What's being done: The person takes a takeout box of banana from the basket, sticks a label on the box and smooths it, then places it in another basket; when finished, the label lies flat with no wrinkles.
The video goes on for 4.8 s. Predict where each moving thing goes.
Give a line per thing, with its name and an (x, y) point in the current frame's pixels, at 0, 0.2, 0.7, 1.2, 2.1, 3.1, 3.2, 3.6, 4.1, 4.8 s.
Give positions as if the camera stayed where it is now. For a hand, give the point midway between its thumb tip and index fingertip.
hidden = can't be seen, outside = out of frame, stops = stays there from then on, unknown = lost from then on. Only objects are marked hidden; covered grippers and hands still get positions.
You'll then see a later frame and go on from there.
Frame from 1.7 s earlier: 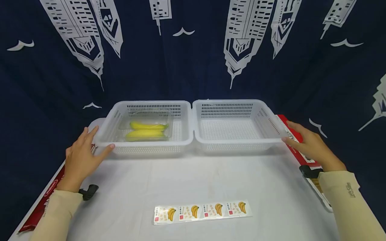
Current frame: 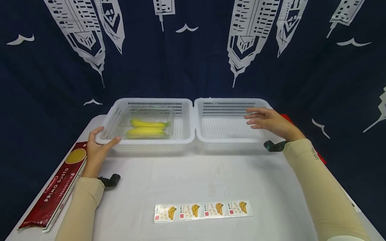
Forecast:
right hand: (252, 116) (245, 116) (232, 115) (219, 113) (195, 110) (174, 112) (174, 112) (171, 114) (169, 113) (166, 113)

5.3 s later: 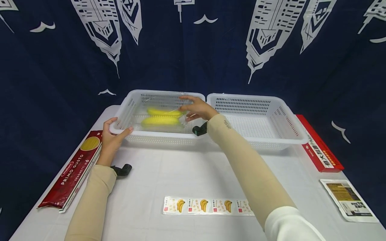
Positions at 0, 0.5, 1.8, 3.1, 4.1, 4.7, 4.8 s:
clear plastic takeout box with banana and corn: (162, 111) (168, 105) (192, 108) (214, 133) (216, 157) (214, 167) (214, 168)
right hand: (183, 104) (192, 98) (225, 101) (248, 128) (253, 150) (247, 161) (246, 162)

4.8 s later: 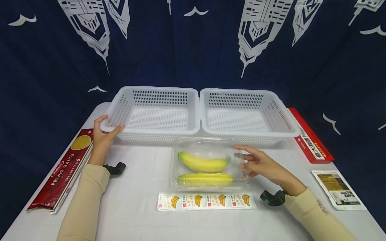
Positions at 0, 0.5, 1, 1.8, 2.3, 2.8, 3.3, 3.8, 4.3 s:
left hand: (119, 119) (119, 119) (118, 119) (127, 119) (154, 147) (166, 163) (170, 185) (166, 201) (162, 204)
right hand: (239, 157) (238, 154) (238, 152) (245, 148) (233, 157) (222, 170) (213, 187) (197, 208) (188, 213)

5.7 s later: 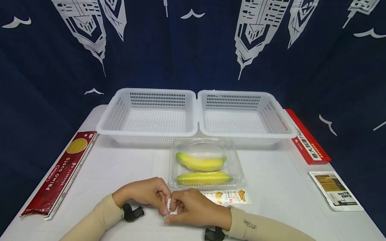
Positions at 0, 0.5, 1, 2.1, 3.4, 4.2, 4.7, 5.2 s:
banana label sticker: (173, 206) (169, 207) (175, 203) (178, 207) (199, 182) (209, 154) stops
white backing strip of banana labels: (209, 198) (209, 198) (204, 200) (202, 204) stops
left hand: (169, 212) (165, 210) (157, 205) (159, 205) (177, 157) (183, 155) stops
right hand: (173, 217) (178, 212) (188, 210) (188, 202) (208, 180) (218, 154) (217, 152) (215, 152)

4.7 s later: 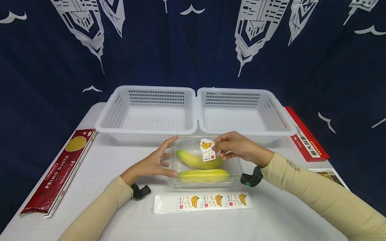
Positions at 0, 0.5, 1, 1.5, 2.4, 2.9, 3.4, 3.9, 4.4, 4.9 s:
right hand: (217, 150) (214, 150) (215, 149) (212, 154) (221, 146) (248, 120) (290, 110) (303, 119) (290, 124) (289, 124)

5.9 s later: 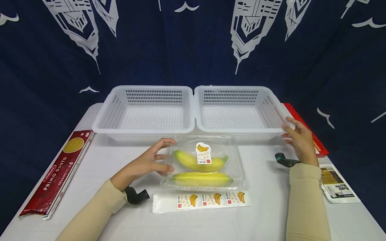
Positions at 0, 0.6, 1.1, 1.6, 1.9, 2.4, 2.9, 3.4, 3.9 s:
clear plastic takeout box with banana and corn: (203, 161) (206, 155) (211, 136) (218, 113) (221, 104) (226, 96) (230, 99) (233, 107) (233, 113)
banana label sticker: (203, 153) (205, 145) (210, 126) (217, 103) (222, 95) (227, 88) (230, 91) (235, 99) (236, 106)
left hand: (179, 156) (176, 150) (179, 130) (189, 107) (196, 99) (204, 91) (211, 92) (219, 96) (221, 100)

